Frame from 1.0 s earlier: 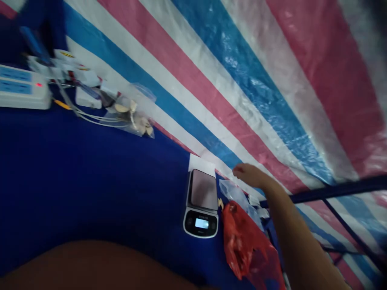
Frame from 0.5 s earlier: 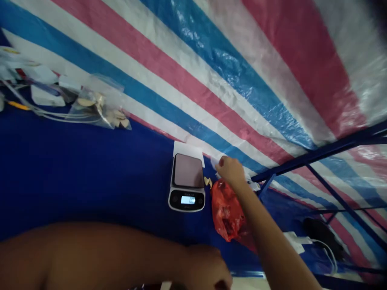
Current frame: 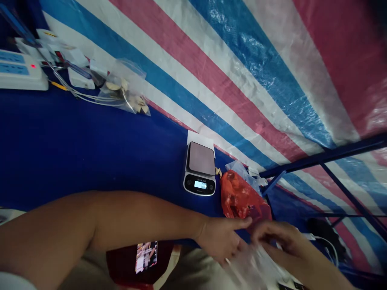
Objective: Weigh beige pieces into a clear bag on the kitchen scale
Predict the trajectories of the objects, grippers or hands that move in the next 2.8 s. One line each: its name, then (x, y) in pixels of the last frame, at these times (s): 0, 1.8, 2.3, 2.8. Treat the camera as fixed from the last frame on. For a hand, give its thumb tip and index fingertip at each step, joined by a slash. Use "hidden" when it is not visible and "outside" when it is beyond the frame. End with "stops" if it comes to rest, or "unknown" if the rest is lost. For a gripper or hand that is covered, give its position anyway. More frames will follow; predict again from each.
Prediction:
clear plastic bag: (254, 269) (218, 255) stops
left hand: (253, 224)/(256, 275) (245, 264)/(244, 241) (252, 252)/(244, 243) (252, 251)/(245, 243)

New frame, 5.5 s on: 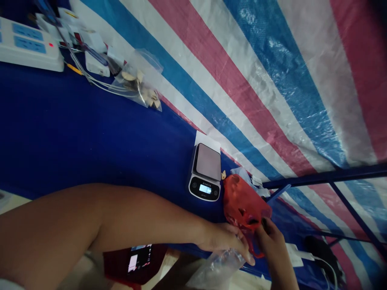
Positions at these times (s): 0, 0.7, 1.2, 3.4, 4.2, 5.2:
clear plastic bag: (216, 271) (215, 274) (213, 276) (216, 165) stops
handful of beige pieces: hidden (254, 255) (257, 259) (212, 159) stops
beige slice: hidden hidden hidden (241, 232) hidden (232, 224)
right hand: (253, 221)/(253, 221) (242, 254)/(247, 254) (242, 261)/(241, 258) (233, 220)/(230, 223) (236, 232)/(231, 223) (230, 221)/(229, 211)

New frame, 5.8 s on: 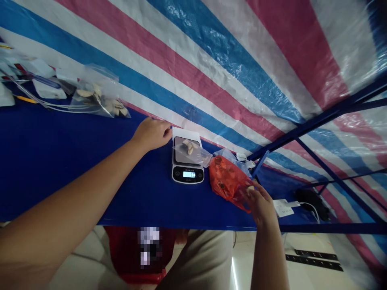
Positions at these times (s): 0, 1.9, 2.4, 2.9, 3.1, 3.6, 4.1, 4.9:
few beige pieces: hidden (237, 193) (242, 193) (223, 172) (221, 173) (215, 167) (203, 155) (195, 150)
left hand: (170, 130)/(166, 133) (165, 229)/(176, 219) (217, 223)/(216, 223) (218, 220)/(218, 221) stops
right hand: (248, 188)/(251, 182) (237, 204)/(232, 196) (243, 189)/(245, 186) (222, 168)/(224, 168) (222, 172)/(224, 172) (215, 166)/(217, 171) (204, 158)/(204, 158) (229, 191)/(230, 184)

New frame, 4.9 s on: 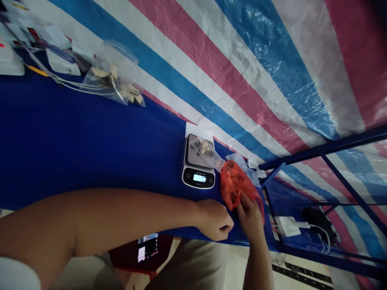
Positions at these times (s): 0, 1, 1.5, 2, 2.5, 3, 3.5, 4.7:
red plastic bag: (239, 185) (235, 183) (235, 184) (235, 182) (236, 183) (234, 188) (235, 187) (234, 192)
right hand: (239, 202)/(240, 193) (234, 192)/(242, 185) (240, 196)/(238, 192) (231, 190)/(236, 184) (233, 191)/(238, 190) (246, 187)/(248, 197) (238, 194)/(242, 190) (251, 193)/(254, 191)

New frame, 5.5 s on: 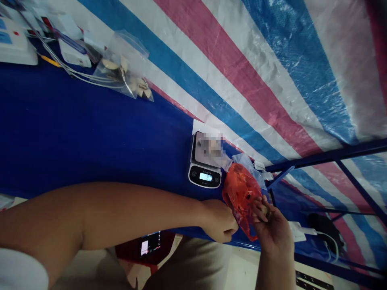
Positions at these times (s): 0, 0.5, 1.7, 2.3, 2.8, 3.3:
clear plastic bag: (214, 151) (214, 151) (214, 151) (214, 151) (214, 151) (225, 157)
small bunch of beige pieces: (265, 211) (265, 214) (255, 209) (249, 197) (233, 172) hidden
left hand: (229, 237)/(225, 237) (229, 238)/(225, 237) (229, 237)/(224, 236) (230, 238)/(225, 236) (250, 225)/(243, 222) (220, 170)/(233, 157)
right hand: (263, 204)/(265, 198) (263, 204)/(265, 197) (259, 194)/(257, 207) (250, 192)/(251, 193) (230, 162)/(232, 170) (228, 151)/(231, 164)

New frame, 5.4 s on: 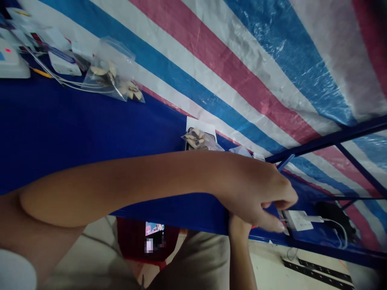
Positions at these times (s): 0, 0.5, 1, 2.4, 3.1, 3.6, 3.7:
left hand: (279, 231)/(271, 218) (266, 238)/(258, 225) (232, 253)/(230, 241) (222, 245)/(216, 239) stops

